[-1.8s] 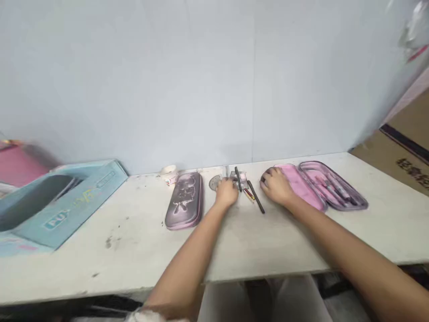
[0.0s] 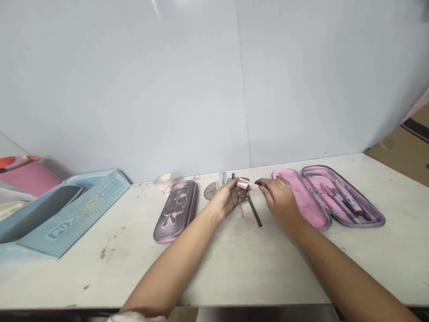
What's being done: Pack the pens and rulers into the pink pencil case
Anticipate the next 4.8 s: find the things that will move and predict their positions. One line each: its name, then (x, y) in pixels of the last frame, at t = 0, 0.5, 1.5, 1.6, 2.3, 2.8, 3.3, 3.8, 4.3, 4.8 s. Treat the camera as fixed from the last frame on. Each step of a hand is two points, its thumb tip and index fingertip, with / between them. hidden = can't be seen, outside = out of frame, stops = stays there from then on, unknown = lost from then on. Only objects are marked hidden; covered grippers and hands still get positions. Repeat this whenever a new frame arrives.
small pale pink pencil sharpener: (243, 183) (235, 202) (238, 206) (234, 205) (236, 206) (231, 207) (232, 203) (230, 204) (228, 200) (227, 200)
short red pencil: (259, 183) (246, 201) (247, 195) (252, 194) (246, 205) (241, 208) (242, 205) (242, 204) (249, 205) (246, 199)
left hand: (239, 178)/(247, 182) (235, 200)/(241, 201) (240, 207)/(245, 195) (237, 205)/(242, 192) (238, 209)/(241, 206) (235, 204)/(236, 207) (237, 204)/(237, 206) (237, 203)/(237, 204) (232, 201)/(234, 199) (230, 199)/(233, 197)
right hand: (262, 188)/(256, 185) (248, 205)/(248, 203) (250, 200)/(251, 201) (250, 199)/(251, 199) (245, 209)/(249, 217) (243, 211)/(245, 219) (241, 210)/(245, 218) (244, 209)/(245, 210) (249, 202)/(251, 215) (249, 204)/(244, 190)

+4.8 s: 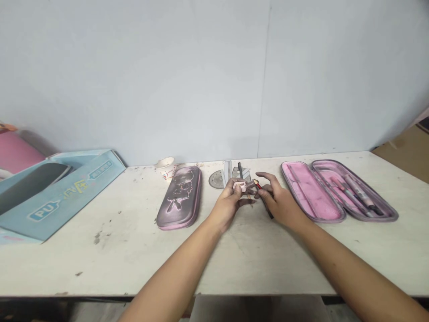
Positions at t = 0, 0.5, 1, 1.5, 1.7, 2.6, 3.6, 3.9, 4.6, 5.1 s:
small pale pink pencil sharpener: (240, 186) (247, 185) (311, 190) (202, 183) (130, 191) (135, 182) (204, 164) (263, 157) (328, 155) (329, 161)
short red pencil: (258, 186) (259, 182) (350, 185) hidden hidden hidden hidden hidden hidden hidden
left hand: (245, 184)/(246, 184) (251, 184)/(251, 182) (321, 192)/(315, 192) (212, 183)/(214, 184) (144, 188)/(149, 188) (137, 179)/(139, 175) (210, 170)/(217, 164) (267, 162)/(267, 160) (324, 162)/(324, 152) (274, 156)/(276, 156)
right hand: (262, 191)/(256, 177) (264, 187)/(257, 178) (351, 184)/(354, 187) (258, 177)/(260, 177) (191, 178)/(195, 177) (152, 188)/(157, 186) (222, 169)/(221, 168) (288, 169)/(280, 167) (333, 156)/(329, 153) (301, 162)/(298, 160)

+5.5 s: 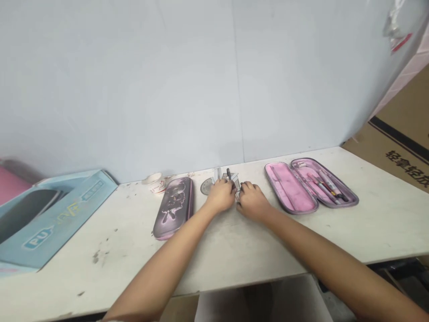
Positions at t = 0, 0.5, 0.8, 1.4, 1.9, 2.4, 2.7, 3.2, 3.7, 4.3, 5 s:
short yellow patterned pencil: (252, 194) (274, 182) (320, 174) (311, 182) hidden hidden hidden hidden hidden hidden hidden
long black brush pen: (250, 204) (250, 204) (250, 204) (250, 204) (249, 194) (265, 199) (273, 204) (265, 195) (254, 179) (255, 186) (257, 190)
black pen cap: hidden hidden hidden hidden hidden hidden hidden hidden (230, 196) (243, 195) (238, 198)
left hand: (235, 189)/(233, 190) (273, 180)/(271, 181) (325, 177)/(323, 175) (313, 188)/(312, 183) (237, 197)/(241, 192) (252, 203)/(255, 202) (261, 212)/(260, 207) (258, 203)/(255, 198) (241, 192)/(242, 186) (244, 198)/(246, 191) (240, 201)/(242, 198)
right hand: (237, 204)/(240, 198) (283, 183)/(281, 181) (328, 170)/(323, 173) (315, 179)/(317, 178) (253, 204)/(256, 200) (275, 202)/(276, 202) (283, 207)/(283, 205) (276, 196)/(274, 196) (266, 184)/(264, 182) (268, 189)/(266, 187) (274, 187)/(269, 186)

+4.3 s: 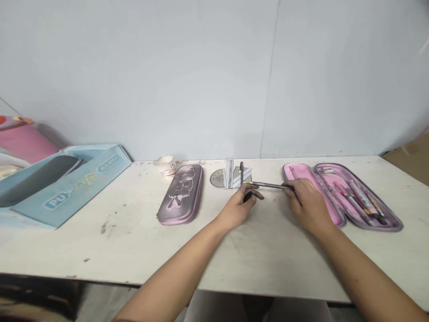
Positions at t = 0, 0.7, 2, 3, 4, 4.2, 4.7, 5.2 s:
long black brush pen: (270, 185) (272, 190) (357, 193) (349, 197) stops
short black pen: (241, 174) (241, 174) (241, 174) (252, 168) (336, 193) stops
long clear set square: (237, 176) (237, 176) (237, 176) (237, 176) (239, 175) (240, 174) (254, 191) (246, 185)
small clear set square: (247, 175) (247, 175) (247, 175) hidden hidden hidden (255, 195) (258, 195)
left hand: (257, 197)/(260, 189) (251, 198)/(253, 196) (337, 215)/(335, 205) (254, 191)/(262, 175) (259, 182)/(259, 170) (243, 186)/(244, 177) (251, 181)/(254, 177) (246, 171)/(243, 173)
right hand: (286, 191)/(283, 189) (293, 191)/(287, 188) (371, 197)/(365, 195) (258, 182)/(261, 179) (285, 194)/(282, 191) (251, 192)/(248, 188) (262, 194)/(262, 191) (242, 195)/(247, 193)

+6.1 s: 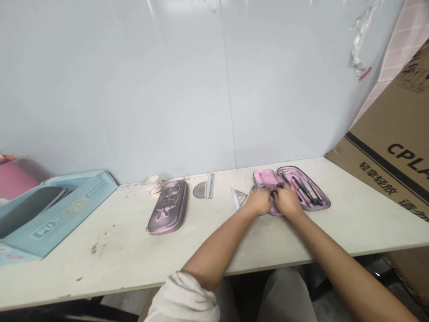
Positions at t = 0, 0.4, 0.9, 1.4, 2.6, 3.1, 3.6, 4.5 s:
long clear set square: (271, 189) (265, 196) (265, 196) (265, 196) (265, 196) (265, 196) (265, 196) hidden
clear straight ruler: (210, 185) (210, 185) (210, 185) (217, 191) (262, 184) (272, 193) stops
clear protractor: (200, 190) (200, 190) (200, 190) (200, 190) (200, 190) (200, 192) (199, 194) (263, 180)
left hand: (269, 200)/(275, 192) (233, 185)/(232, 180) (199, 185)/(204, 185) (211, 183)/(215, 184) (262, 193)/(264, 189) unknown
right hand: (275, 192)/(274, 193) (249, 195)/(247, 193) (205, 201)/(205, 195) (218, 205)/(222, 200) (267, 190)/(267, 188) (201, 203)/(199, 195) (201, 204)/(199, 200) (262, 187)/(259, 185)

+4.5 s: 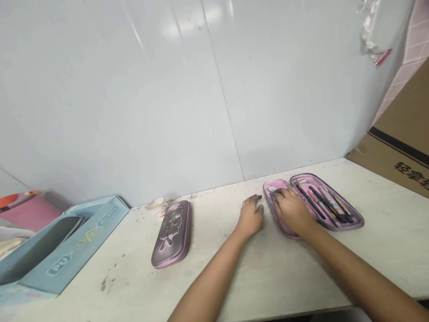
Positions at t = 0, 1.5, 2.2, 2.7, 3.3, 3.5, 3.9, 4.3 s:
pink pencil case with pink lining: (312, 204) (301, 202) (278, 205) (269, 206) (271, 191) (266, 186) (251, 192) (251, 194)
left hand: (262, 206)/(262, 196) (270, 221)/(283, 206) (275, 235)/(286, 211) (270, 235)/(274, 212) (290, 196)/(282, 172) (285, 186)/(271, 179) (258, 175)/(248, 182) (258, 177)/(248, 185)
right hand: (275, 203)/(272, 200) (321, 193)/(321, 188) (302, 185)/(301, 180) (294, 181)/(293, 183) (304, 169)/(287, 172) (305, 169)/(288, 171) (273, 208)/(272, 197) (279, 199)/(278, 206)

